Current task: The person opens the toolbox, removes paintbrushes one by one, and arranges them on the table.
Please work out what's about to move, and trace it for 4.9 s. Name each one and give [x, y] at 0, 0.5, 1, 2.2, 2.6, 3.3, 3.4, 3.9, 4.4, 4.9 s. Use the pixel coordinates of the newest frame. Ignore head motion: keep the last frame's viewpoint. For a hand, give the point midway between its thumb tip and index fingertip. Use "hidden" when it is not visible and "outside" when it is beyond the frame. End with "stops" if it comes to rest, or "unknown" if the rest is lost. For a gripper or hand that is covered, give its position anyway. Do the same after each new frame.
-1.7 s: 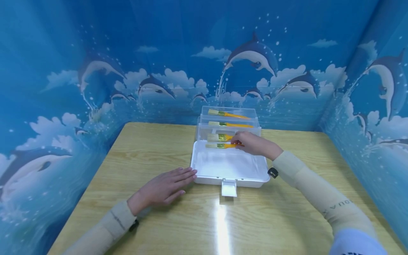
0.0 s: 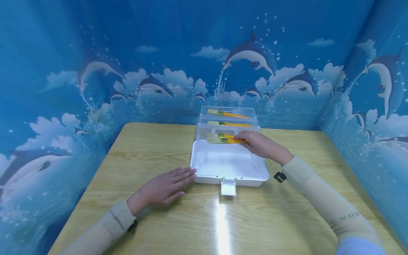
narrow paintbrush with orange handle: [229, 140] [231, 139] [235, 139] [249, 137] [253, 135] [258, 133] [258, 133] [263, 132] [266, 133] [268, 134]
right hand: [235, 144] [238, 142] [241, 142] [254, 141] [258, 139] [263, 138] [263, 138] [266, 137] [268, 138] [270, 139]

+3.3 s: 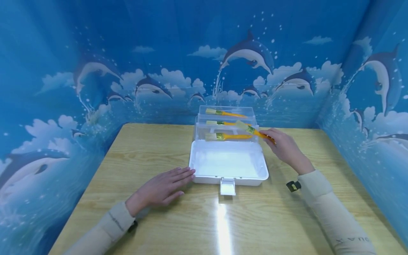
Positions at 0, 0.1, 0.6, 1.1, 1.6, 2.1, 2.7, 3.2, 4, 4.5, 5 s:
narrow paintbrush with orange handle: [256, 132] [257, 132] [261, 131] [265, 132] [267, 133] [270, 133] [273, 136] [273, 142] [274, 146] [274, 149] [274, 151]
right hand: [262, 137] [262, 137] [264, 136] [267, 137] [269, 138] [272, 138] [274, 141] [275, 146] [275, 150] [276, 152] [276, 154]

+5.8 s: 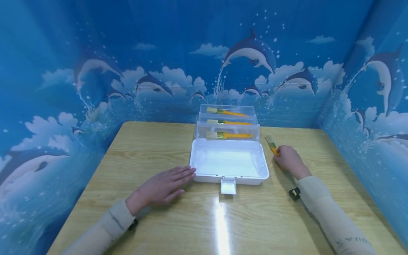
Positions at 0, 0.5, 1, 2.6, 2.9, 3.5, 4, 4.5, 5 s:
right hand: [277, 156] [276, 157] [277, 156] [263, 144] [253, 146] [241, 141] [235, 139] [232, 141] [232, 142]

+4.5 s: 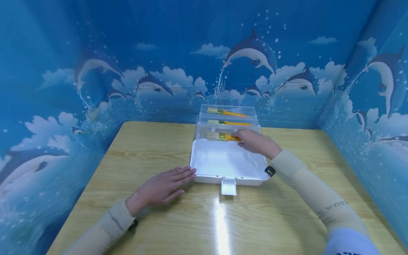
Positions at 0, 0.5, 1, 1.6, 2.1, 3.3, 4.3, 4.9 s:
wide paintbrush with orange handle: [229, 137] [230, 138] [230, 138] [230, 136] [232, 136] [245, 136] [259, 138] [265, 136]
right hand: [233, 142] [233, 143] [233, 141] [234, 139] [237, 141] [249, 139] [265, 142] [270, 142]

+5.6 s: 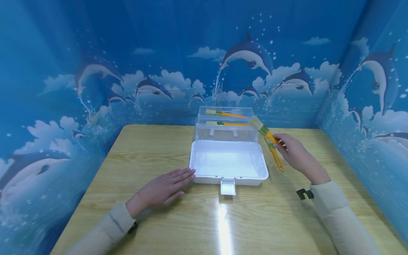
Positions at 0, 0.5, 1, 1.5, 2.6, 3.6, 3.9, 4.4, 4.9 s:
wide paintbrush with orange handle: [270, 136] [275, 136] [278, 136] [281, 138] [287, 144] [288, 150] stops
right hand: [273, 141] [276, 142] [281, 143] [284, 144] [291, 150] [292, 157] [291, 158] stops

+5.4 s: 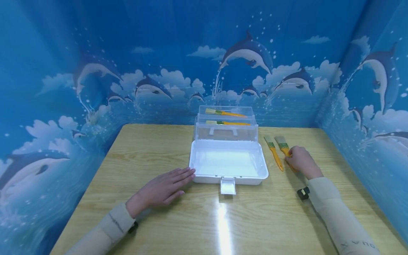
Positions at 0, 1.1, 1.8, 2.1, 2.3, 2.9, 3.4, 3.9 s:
right hand: [288, 159] [290, 151] [281, 144] [276, 138] [269, 132] [250, 125] [240, 121] [233, 120]

